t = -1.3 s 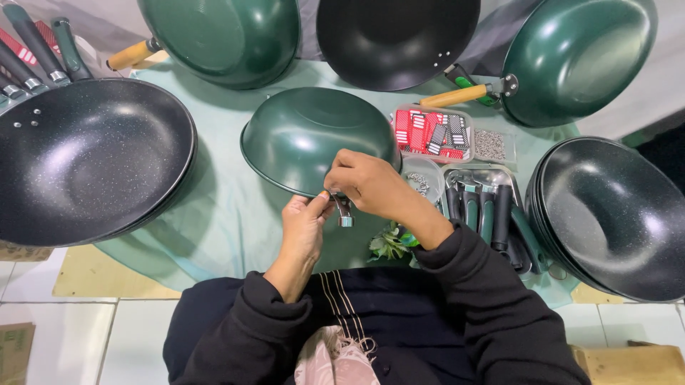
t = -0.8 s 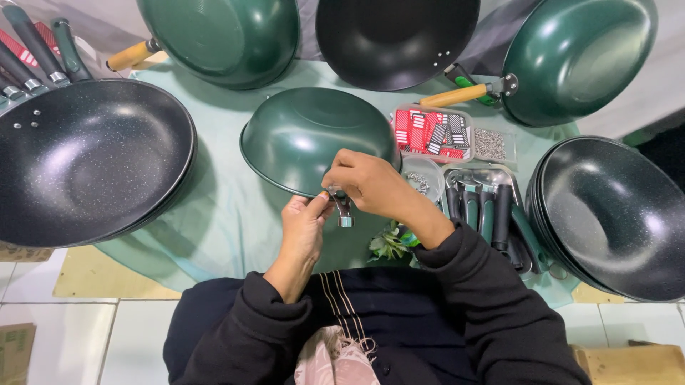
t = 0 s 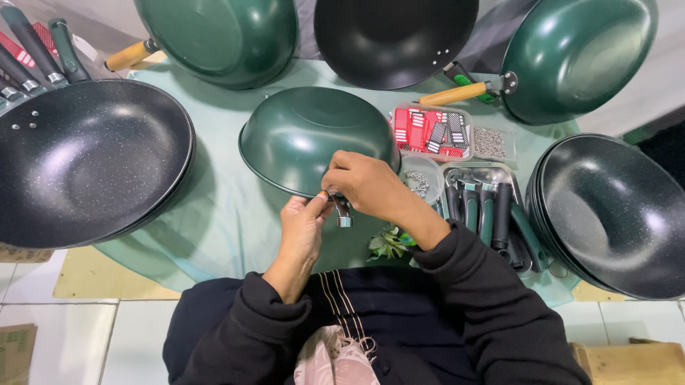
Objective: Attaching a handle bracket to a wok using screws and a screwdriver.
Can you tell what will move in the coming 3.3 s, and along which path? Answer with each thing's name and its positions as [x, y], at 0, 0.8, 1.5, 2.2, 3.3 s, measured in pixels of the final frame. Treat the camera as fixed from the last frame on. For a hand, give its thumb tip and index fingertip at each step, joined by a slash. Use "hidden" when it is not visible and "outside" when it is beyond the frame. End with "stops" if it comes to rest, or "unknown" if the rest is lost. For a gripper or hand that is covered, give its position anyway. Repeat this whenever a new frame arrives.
green wok without a handle: [317, 141] [319, 138] [319, 140] [317, 140] [330, 146]
metal handle bracket: [341, 207] [341, 205] [343, 205] [338, 192] [361, 190]
left hand: [326, 194]/[322, 187] [326, 194]/[322, 188] [327, 193]/[322, 188] [323, 190]/[316, 189] [334, 182]/[337, 189]
right hand: [327, 181]/[332, 187] [328, 180]/[337, 184] [333, 174]/[336, 186] [367, 163]/[365, 160] [404, 181]/[398, 132]

